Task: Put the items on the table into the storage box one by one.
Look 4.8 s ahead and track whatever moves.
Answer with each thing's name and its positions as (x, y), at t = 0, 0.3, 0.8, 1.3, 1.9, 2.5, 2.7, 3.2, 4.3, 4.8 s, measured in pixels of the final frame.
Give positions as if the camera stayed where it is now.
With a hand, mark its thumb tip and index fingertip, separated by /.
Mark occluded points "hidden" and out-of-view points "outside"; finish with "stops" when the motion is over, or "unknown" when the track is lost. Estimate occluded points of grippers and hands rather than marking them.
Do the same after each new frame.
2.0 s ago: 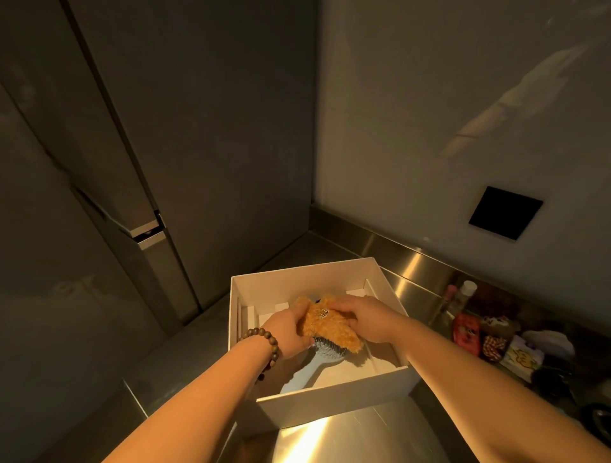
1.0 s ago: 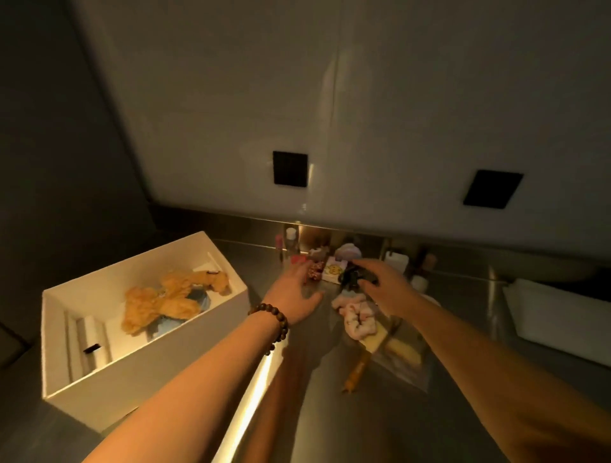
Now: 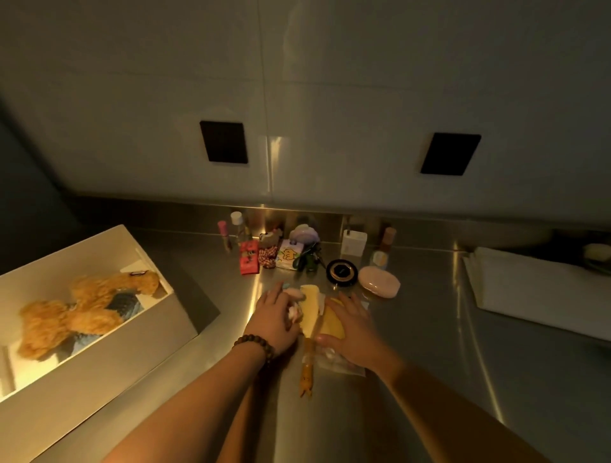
brown teddy bear: (78, 310) (78, 310) (78, 310) (78, 310) (78, 310) (78, 310) (78, 310) (72, 301) outside outside
pale pink floral scrunchie: (294, 304) (267, 308) (287, 283) (282, 281) (266, 271) (102, 264) (115, 304) (66, 346) stops
pink oval case: (379, 281) (379, 281) (370, 277) (338, 264) (315, 255) (174, 229) (143, 239) (105, 240) (70, 254) (138, 232)
round black compact with gold ring: (342, 272) (342, 272) (342, 272) (331, 273) (269, 260) (175, 240) (149, 254) (110, 255) (64, 276) (145, 303)
yellow packet in clear wrapper: (336, 329) (310, 333) (315, 338) stops
left hand: (300, 323)/(300, 294) (269, 320)/(268, 302) (290, 288)/(289, 272) (286, 285)/(286, 271) (271, 279)/(270, 263) (100, 273)/(103, 255) (119, 311)/(130, 295) (103, 316)/(105, 275) (71, 285)/(81, 256) (146, 317)/(151, 286)
right hand: (315, 334)/(325, 294) (288, 336)/(295, 297) (358, 286)/(365, 262) (332, 273)/(335, 247) (307, 268)/(313, 233) (169, 246)/(170, 196) (142, 258)/(136, 207) (106, 260)/(96, 211) (67, 286)/(66, 223) (127, 253)/(135, 207)

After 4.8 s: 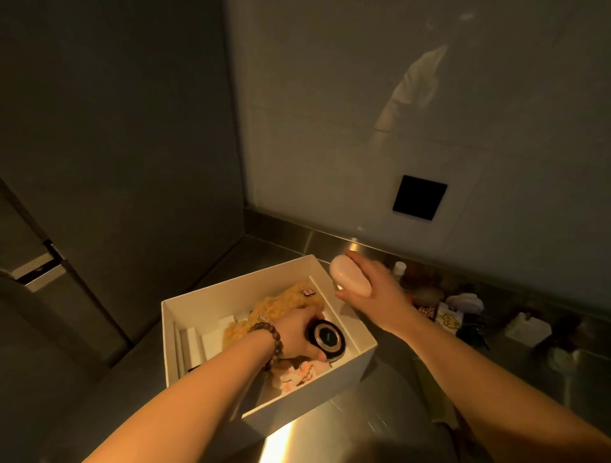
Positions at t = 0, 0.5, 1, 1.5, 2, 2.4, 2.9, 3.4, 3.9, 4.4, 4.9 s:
brown teddy bear: (269, 313) (292, 335) (254, 329) (258, 331) (269, 331) (280, 326) (294, 349) (276, 346) stops
pink oval case: (350, 275) (337, 274) (295, 297) (298, 302) (300, 305) (314, 313) stops
yellow comb with brown handle: (441, 406) (441, 406) (441, 406) (441, 406) (441, 406) (441, 406) (441, 406) (441, 406) (441, 406) (441, 406) (439, 457)
keys with green strap: (474, 331) (474, 331) (474, 331) (474, 331) (474, 331) (474, 331) (474, 331) (474, 331) (474, 331) (467, 337) (469, 386)
left hand: (330, 354)/(329, 321) (306, 314)/(305, 294) (258, 314)/(261, 296) (266, 329)/(273, 311) (272, 318)/(281, 296) (275, 298)/(272, 287) (298, 328)/(288, 296) (431, 336)/(418, 297) (451, 369)/(436, 322) (444, 371)/(423, 339) (453, 430)/(431, 385)
right hand: (336, 291)/(346, 249) (325, 289)/(339, 249) (286, 311)/(304, 287) (290, 327)/(291, 282) (299, 318)/(294, 282) (316, 302)/(310, 274) (333, 309)/(331, 275) (446, 343)/(436, 319) (487, 368)/(490, 336) (463, 345)/(465, 318) (474, 390)/(456, 368)

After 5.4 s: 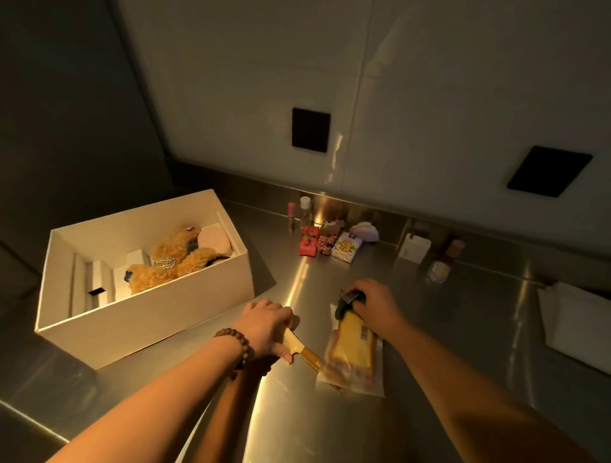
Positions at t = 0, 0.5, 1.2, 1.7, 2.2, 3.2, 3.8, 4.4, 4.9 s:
yellow comb with brown handle: (304, 351) (275, 306) (90, 259) (88, 261) (82, 255) (98, 268) stops
keys with green strap: (349, 302) (331, 254) (208, 210) (178, 209) (181, 218) (165, 222) (80, 231) (83, 256) (119, 259)
left hand: (300, 356)/(293, 328) (256, 286)/(254, 274) (79, 260)/(86, 269) (94, 267)/(105, 268) (93, 263)/(99, 251) (84, 249)/(97, 244) (49, 248)/(49, 230) (49, 253)/(45, 232) (63, 228)/(54, 208)
right hand: (354, 301)/(345, 293) (327, 257)/(321, 245) (206, 211)/(198, 199) (175, 211)/(166, 200) (176, 217)/(170, 208) (163, 221)/(154, 213) (71, 229)/(63, 221) (89, 246)/(68, 237) (127, 213)/(123, 200)

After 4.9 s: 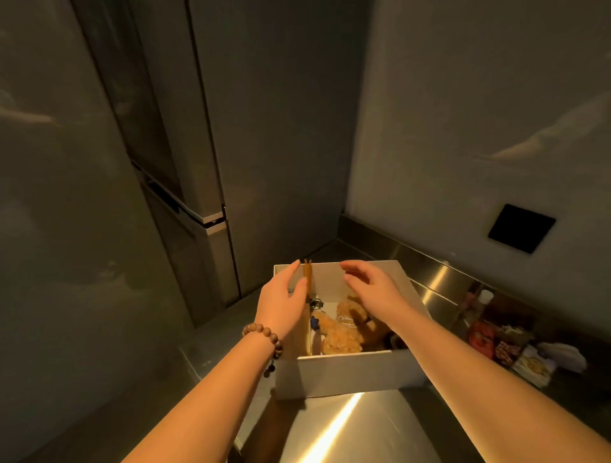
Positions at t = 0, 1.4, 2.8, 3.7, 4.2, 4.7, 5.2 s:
yellow packet in clear wrapper: hidden (528, 414) (384, 301) (380, 295) stops
white charger plug: hidden outside (426, 279) (359, 272) (328, 292) (325, 297) (325, 297)
left hand: (304, 276)/(297, 256) (538, 445)/(521, 384) (383, 310)/(383, 281) (321, 284)/(317, 254) (301, 305)/(282, 259) (298, 303)/(281, 259) (385, 292)/(371, 254)
right hand: (345, 273)/(340, 259) outside (425, 276)/(424, 258) (355, 268)/(357, 251) (325, 305)/(326, 287) (319, 298)/(323, 275) (409, 304)/(415, 273)

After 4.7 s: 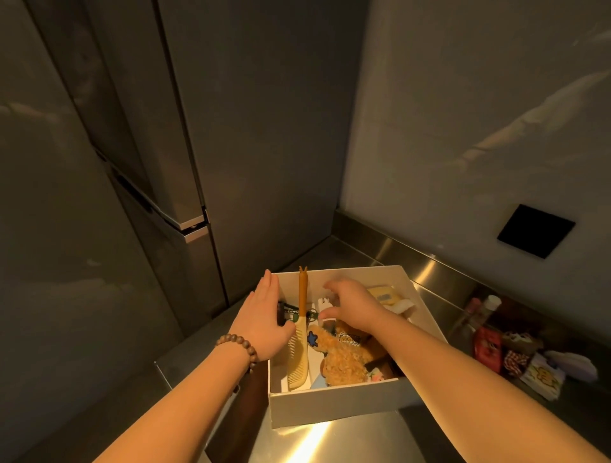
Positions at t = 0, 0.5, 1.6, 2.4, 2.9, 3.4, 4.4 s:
small red packet: (488, 347) (488, 347) (488, 334) hidden hidden (481, 430) (479, 439)
small bear doll with red gingham cloth: (516, 355) (516, 355) (523, 351) (513, 424) (495, 432) (490, 436) (483, 449)
tissue pack with yellow cartoon: (543, 376) (543, 376) (537, 381) outside outside outside outside
lilac scalloped compact mirror: (573, 365) (573, 365) (557, 370) (552, 451) (539, 443) (533, 449) (544, 447)
left hand: (296, 320)/(276, 268) (397, 311)/(379, 266) (528, 362)/(517, 331) (502, 435)/(500, 397) (496, 452)/(478, 403) (478, 445)/(470, 410) (469, 441)/(460, 405)
right hand: (318, 312)/(322, 283) (422, 322)/(427, 286) (551, 373)/(554, 359) (543, 448)/(547, 420) outside/(511, 427) outside/(509, 444) outside/(514, 461)

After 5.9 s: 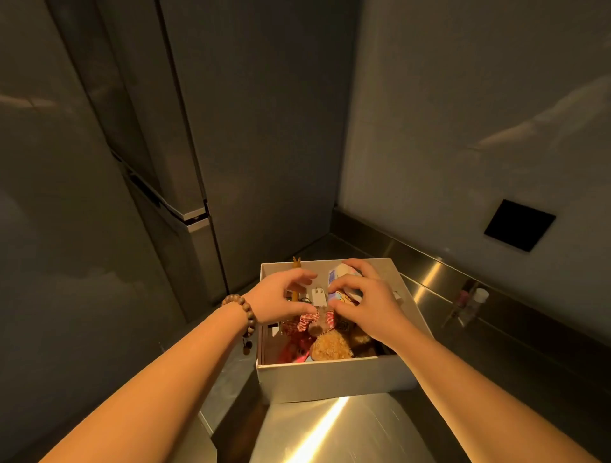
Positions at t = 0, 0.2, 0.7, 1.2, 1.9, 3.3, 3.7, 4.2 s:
tissue pack with yellow cartoon: (338, 284) (324, 280) (295, 288) (264, 271) (288, 284) (277, 322) (277, 322) hidden
lilac scalloped compact mirror: (347, 274) (334, 268) (326, 272) (291, 349) (289, 352) (289, 352) (289, 352) hidden
left hand: (319, 305)/(319, 272) (322, 287)/(322, 263) (291, 297)/(294, 261) (265, 277)/(256, 246) (270, 289)/(263, 257) (399, 307)/(394, 275) (552, 395)/(545, 357) (505, 352)/(474, 307)
right hand: (327, 299)/(326, 289) (312, 296)/(311, 284) (315, 277)/(313, 249) (281, 347)/(277, 334) (288, 276)/(292, 258) (445, 340)/(445, 316) (609, 452)/outside outside

